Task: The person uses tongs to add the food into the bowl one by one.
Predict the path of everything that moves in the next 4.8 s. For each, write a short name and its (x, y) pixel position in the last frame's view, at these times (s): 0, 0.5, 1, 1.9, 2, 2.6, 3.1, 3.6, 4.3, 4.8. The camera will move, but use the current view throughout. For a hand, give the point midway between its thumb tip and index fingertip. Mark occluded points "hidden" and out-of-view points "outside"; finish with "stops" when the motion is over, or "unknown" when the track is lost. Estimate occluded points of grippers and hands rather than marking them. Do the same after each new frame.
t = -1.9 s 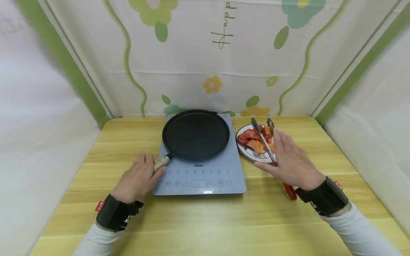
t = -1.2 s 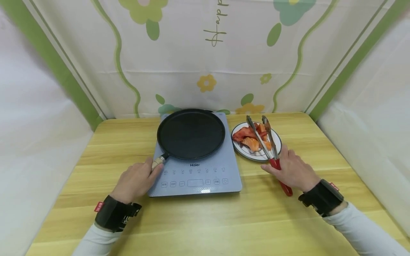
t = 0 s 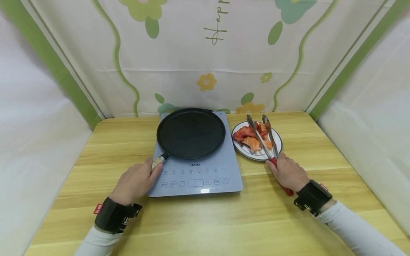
metal tongs with red handles: (272, 152) (273, 152) (275, 150) (281, 148) (282, 148) (286, 151) (289, 155) (289, 163) (284, 165) (280, 163)
right hand: (275, 164) (276, 163) (280, 162) (289, 161) (290, 161) (296, 165) (303, 170) (302, 180) (295, 180) (292, 179)

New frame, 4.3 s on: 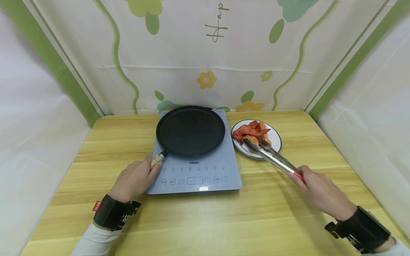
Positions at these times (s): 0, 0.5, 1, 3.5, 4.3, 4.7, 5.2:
metal tongs with red handles: (284, 164) (280, 162) (279, 161) (281, 158) (278, 152) (275, 149) (274, 146)
striped salmon slice: (252, 141) (252, 141) (254, 142) (251, 139) (249, 132) (247, 129) (243, 126)
right hand: (294, 179) (291, 177) (291, 175) (295, 176) (293, 171) (291, 168) (290, 166)

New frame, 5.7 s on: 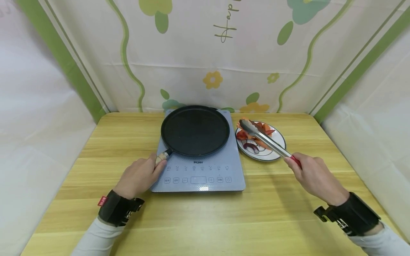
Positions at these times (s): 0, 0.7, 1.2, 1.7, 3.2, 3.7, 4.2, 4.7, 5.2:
metal tongs with red handles: (275, 146) (270, 143) (264, 140) (258, 137) (246, 140) (245, 139) (246, 138) (248, 136) (250, 135)
striped salmon slice: (245, 125) (241, 122) (235, 119) (230, 116) (218, 124) stops
right hand: (291, 166) (283, 161) (278, 158) (273, 155) (256, 153) (256, 152) (257, 151) (256, 148) (259, 148)

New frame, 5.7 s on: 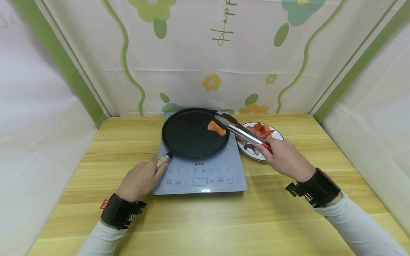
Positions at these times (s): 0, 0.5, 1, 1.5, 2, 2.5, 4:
metal tongs with red handles: (251, 136) (256, 135) (265, 137) (273, 140) (279, 146) (282, 152) (285, 165)
right hand: (261, 149) (266, 151) (275, 152) (285, 157) (292, 165) (296, 171) (299, 181)

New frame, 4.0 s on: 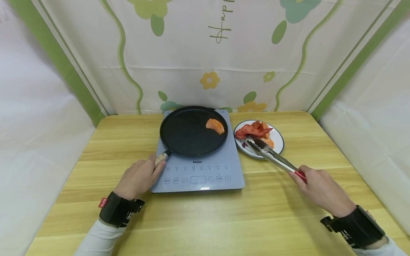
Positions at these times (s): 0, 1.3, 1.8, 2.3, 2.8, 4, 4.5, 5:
metal tongs with red handles: (283, 162) (279, 163) (280, 163) (281, 163) (282, 162) (282, 156) (280, 154) (277, 152)
purple octopus tentacle: (249, 144) (247, 142) (247, 141) (248, 141) (249, 140) (249, 136) (246, 134) (242, 132)

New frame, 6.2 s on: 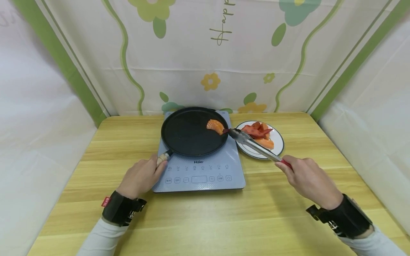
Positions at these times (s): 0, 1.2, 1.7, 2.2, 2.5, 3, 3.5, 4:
metal tongs with red handles: (265, 152) (252, 150) (249, 148) (249, 146) (249, 146) (249, 147) (251, 144) (257, 142)
purple octopus tentacle: (231, 132) (219, 134) (216, 133) (214, 133) (214, 133) (214, 137) stops
right hand: (282, 169) (268, 166) (266, 163) (262, 158) (263, 159) (261, 158) (266, 159) (271, 158)

